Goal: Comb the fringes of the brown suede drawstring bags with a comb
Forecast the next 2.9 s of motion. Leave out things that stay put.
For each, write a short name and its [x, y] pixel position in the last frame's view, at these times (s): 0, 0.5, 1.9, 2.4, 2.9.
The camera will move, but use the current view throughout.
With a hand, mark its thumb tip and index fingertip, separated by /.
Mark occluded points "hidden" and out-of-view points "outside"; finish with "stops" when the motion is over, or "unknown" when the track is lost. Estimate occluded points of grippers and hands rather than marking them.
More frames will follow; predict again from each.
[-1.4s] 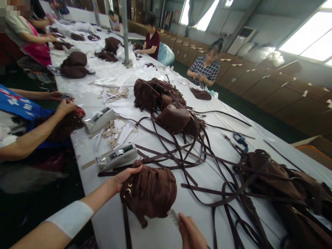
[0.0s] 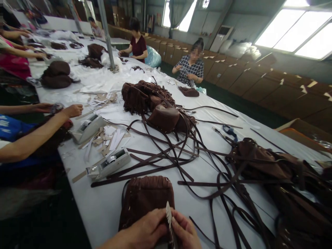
brown suede fringed drawstring bag: [147, 204] [147, 213] [153, 209] [159, 222] [157, 233]
small pale comb: [170, 221] hidden [158, 239] outside [203, 233]
left hand: [166, 226]/[173, 210] outside [143, 190]/[153, 203] [168, 246]/[171, 248] outside

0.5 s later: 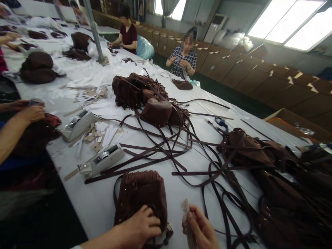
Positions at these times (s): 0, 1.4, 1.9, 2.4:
brown suede fringed drawstring bag: [142, 203] [147, 199] [152, 211] [150, 221]
small pale comb: hidden [152, 226] [165, 234] [194, 217]
left hand: [154, 238]/[160, 237] [137, 182]/[147, 194] [161, 232]/[164, 233] outside

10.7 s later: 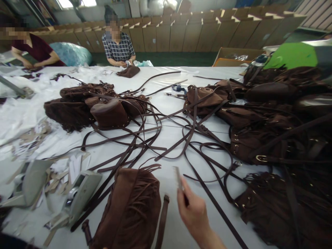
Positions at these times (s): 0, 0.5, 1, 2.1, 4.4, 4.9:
brown suede fringed drawstring bag: hidden hidden [135, 221] [134, 211] [147, 226] [148, 227]
small pale comb: [179, 183] [139, 211] [160, 196] [126, 235] [149, 213] [172, 199]
right hand: [181, 191]/[181, 176] [151, 219]/[140, 209] [170, 204]/[165, 193] [138, 237]/[130, 230] [160, 210]/[155, 207] [181, 196]/[176, 197]

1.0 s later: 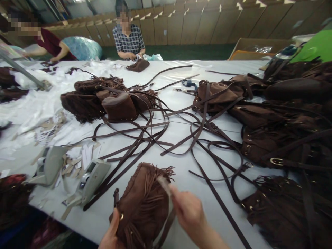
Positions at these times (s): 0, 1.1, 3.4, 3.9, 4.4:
brown suede fringed drawstring bag: [142, 207] [142, 199] [153, 214] [154, 215] [156, 216]
small pale comb: [167, 188] [134, 218] [156, 203] [178, 192] [193, 183]
left hand: [122, 207]/[133, 200] [123, 196]/[141, 195] [144, 217]/[145, 205] unknown
right hand: [177, 197]/[172, 185] [145, 222]/[138, 215] [167, 200]/[161, 198] [187, 191]/[182, 191] [196, 183]/[192, 180]

